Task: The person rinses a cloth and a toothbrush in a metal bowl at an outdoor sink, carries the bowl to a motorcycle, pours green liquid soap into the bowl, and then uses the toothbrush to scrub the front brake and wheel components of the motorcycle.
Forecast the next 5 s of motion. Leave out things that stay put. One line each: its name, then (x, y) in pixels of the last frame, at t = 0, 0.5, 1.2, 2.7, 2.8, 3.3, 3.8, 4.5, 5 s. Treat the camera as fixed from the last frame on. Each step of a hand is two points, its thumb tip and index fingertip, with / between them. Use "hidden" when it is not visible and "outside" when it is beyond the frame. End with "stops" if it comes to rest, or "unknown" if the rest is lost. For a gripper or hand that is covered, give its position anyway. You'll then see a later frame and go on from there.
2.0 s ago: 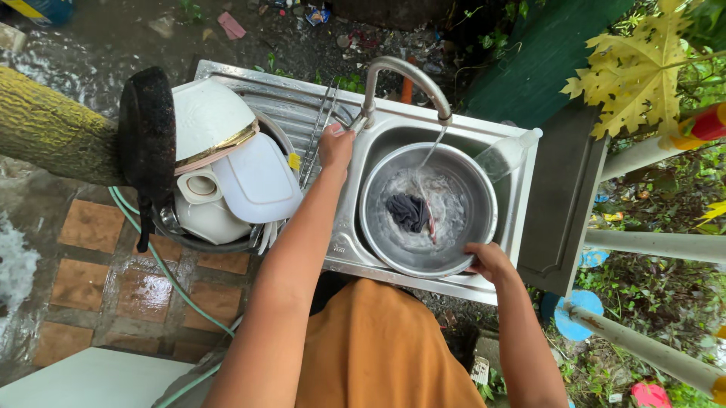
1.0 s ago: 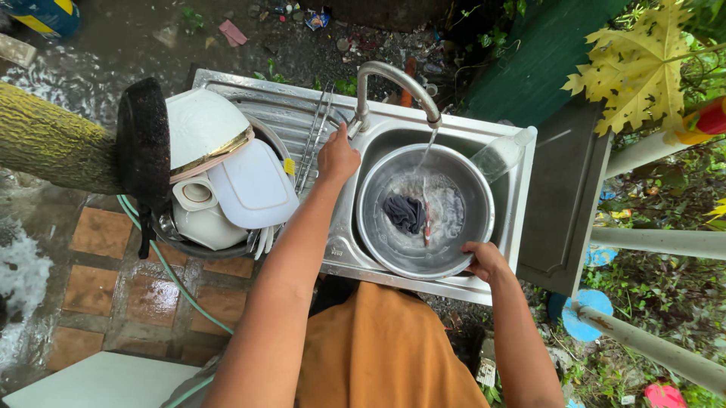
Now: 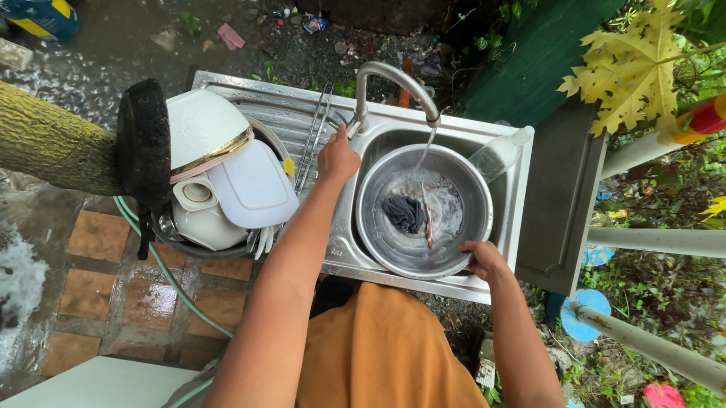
round metal bowl: (424, 211) (424, 212) (427, 211) (425, 212) (425, 211) (430, 216) (403, 225) (183, 282) (11, 314)
dark cloth: (403, 213) (403, 213) (403, 213) (403, 213) (403, 213) (407, 220) (371, 237) (185, 306) (19, 334)
red and white toothbrush: (428, 218) (428, 218) (428, 218) (428, 218) (428, 218) (428, 215) (414, 233) (206, 288) (31, 307)
left hand: (353, 152)/(338, 123) (354, 153)/(338, 123) (422, 162)/(430, 127) (335, 127)/(332, 118) (341, 132)/(338, 122) (368, 209)/(350, 186) (295, 251)/(276, 234) (78, 407)/(53, 407) outside
right hand: (463, 245)/(459, 247) (464, 244)/(460, 248) (463, 244)/(459, 247) (463, 245)/(461, 247) (463, 245)/(461, 248) (474, 248)/(473, 243) (483, 247)/(480, 237) (284, 223)/(281, 206) (114, 282)/(120, 272)

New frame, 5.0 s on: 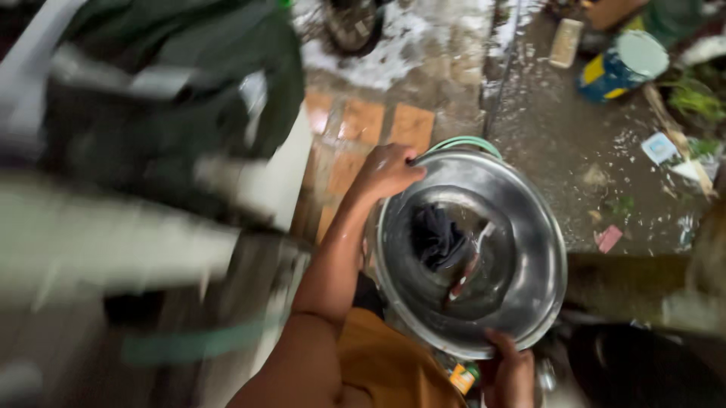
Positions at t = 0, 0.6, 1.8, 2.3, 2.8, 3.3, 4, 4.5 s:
round metal bowl: (471, 254) (494, 107) outside outside outside outside (306, 47) (317, 67)
dark cloth: (438, 238) (464, 108) outside outside outside outside (299, 43) (309, 63)
red and white toothbrush: (472, 262) (485, 109) outside outside outside outside (311, 43) (317, 62)
left hand: (422, 172)/(416, 164) (443, 40)/(432, 43) outside outside outside outside (284, 31)/(285, 30) (297, 49)/(298, 48)
right hand: (494, 334)/(492, 322) (522, 169)/(525, 167) outside outside outside outside (311, 61)/(315, 65) (317, 86)/(322, 88)

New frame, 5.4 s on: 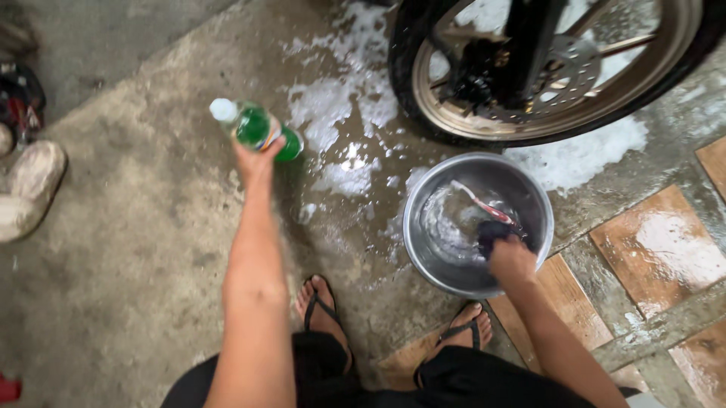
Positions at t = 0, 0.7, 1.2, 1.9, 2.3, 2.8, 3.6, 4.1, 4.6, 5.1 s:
green dish soap bottle: (262, 131) (411, 247) (420, 290) (439, 302) (455, 286) (537, 301) (438, 260) (405, 245) (388, 256) (391, 260)
white bottle cap: (223, 110) (480, 183) (504, 241) (509, 245) (536, 232) outside (603, 297) (572, 266) (555, 249) (552, 258)
left hand: (282, 137)/(240, 119) (396, 240)/(419, 229) (422, 266)/(426, 290) (440, 293)/(438, 290) (439, 290)/(441, 269) (461, 288)/(519, 290) (433, 266)/(456, 241) (401, 241)/(428, 240) (402, 248)/(403, 248) (405, 249)/(403, 248)
right hand: (494, 245)/(493, 242) (499, 205)/(500, 181) (486, 238)/(478, 236) (465, 243)/(454, 242) (476, 221)/(464, 224) (652, 259)/(598, 232) (534, 228)/(539, 244) (517, 254)/(514, 247) (531, 242)/(534, 230) (515, 249)/(527, 230)

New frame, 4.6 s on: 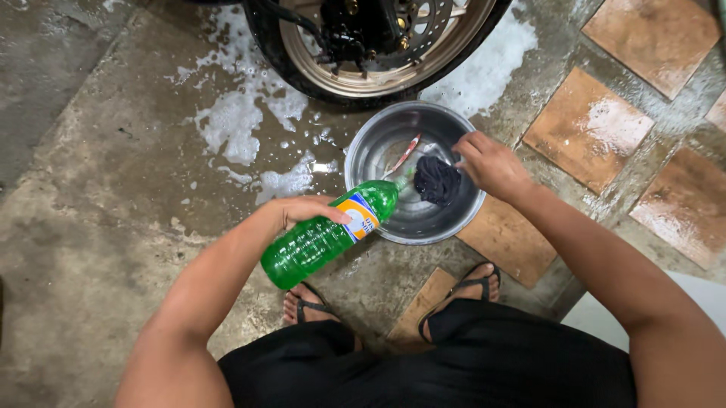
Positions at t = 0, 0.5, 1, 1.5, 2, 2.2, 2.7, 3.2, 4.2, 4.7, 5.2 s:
green dish soap bottle: (331, 232) (336, 234) (336, 233) (344, 235) (340, 231) (347, 224) (346, 217) (326, 220) (180, 235) (171, 282) (151, 270)
white bottle cap: (459, 158) (460, 167) (460, 170) (456, 171) (440, 166) (441, 154) (430, 155) (389, 171) (98, 191) (69, 226) (53, 245)
left hand: (346, 220)/(354, 221) (349, 220)/(354, 221) (352, 220)/(355, 222) (356, 227)/(360, 229) (347, 231)/(358, 215) (345, 234)/(366, 205) (339, 232)/(369, 199) (312, 235)/(360, 210) (220, 265)/(222, 181) (209, 302)/(209, 227) (195, 270)/(173, 242)
right hand: (461, 165)/(458, 153) (450, 177)/(453, 156) (447, 182)/(450, 163) (443, 184)/(446, 164) (434, 180)/(427, 157) (436, 169)/(434, 145) (437, 164)/(429, 144) (434, 173)/(410, 172) (197, 150)/(246, 108) (126, 265)/(142, 228) (212, 162)/(227, 120)

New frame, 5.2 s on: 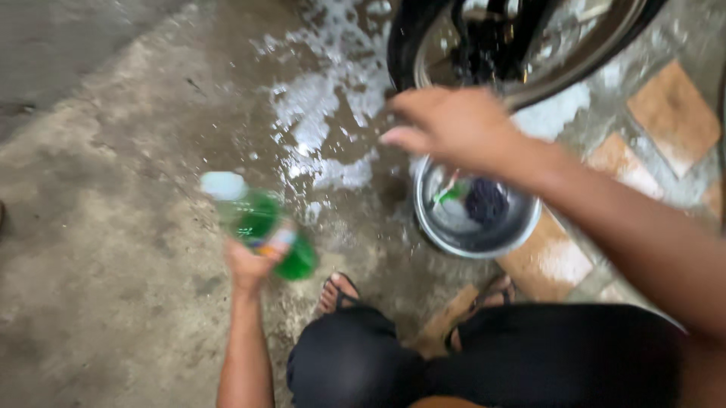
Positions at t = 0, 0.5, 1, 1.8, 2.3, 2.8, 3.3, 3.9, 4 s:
dark cloth: (485, 202) (485, 193) (489, 212) (480, 196) (502, 186) (471, 218) (494, 180) (487, 189) (490, 189)
red and white toothbrush: (446, 190) (446, 190) (446, 190) (440, 203) (440, 194) (443, 206) (448, 193) (441, 189) (453, 203)
green dish soap bottle: (265, 232) (222, 260) stops
white bottle cap: (222, 186) (192, 279) stops
left hand: (287, 242)/(258, 208) (242, 257)/(201, 258) (387, 250)/(397, 236) (441, 211)/(439, 200) (448, 208)/(449, 195) (447, 216)/(447, 208) (457, 192)/(455, 194) (448, 203)/(447, 199) (454, 201)/(455, 202)
right hand: (391, 142)/(399, 106) (496, 233)/(473, 209) (503, 206)/(498, 189) (495, 202)/(495, 184) (514, 179)/(515, 175) (480, 214)/(477, 207) (509, 168)/(511, 165) (499, 192)/(497, 179) (502, 193)/(497, 179)

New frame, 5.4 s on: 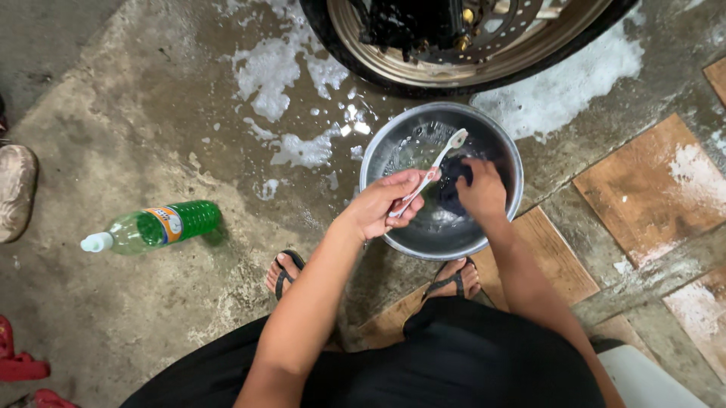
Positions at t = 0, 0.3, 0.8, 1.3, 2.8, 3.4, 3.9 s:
red and white toothbrush: (430, 175) (399, 83) (384, 64) (379, 64) (359, 46) (357, 10) (361, 11)
left hand: (412, 181)/(430, 179) (398, 122)/(402, 101) (381, 97)/(372, 93) (381, 98)/(386, 87) (364, 80)/(356, 49) (360, 47)/(359, 17) (363, 53)/(367, 43)
right hand: (461, 178)/(465, 161) (464, 183)/(468, 167) (511, 186)/(516, 164) outside outside outside outside

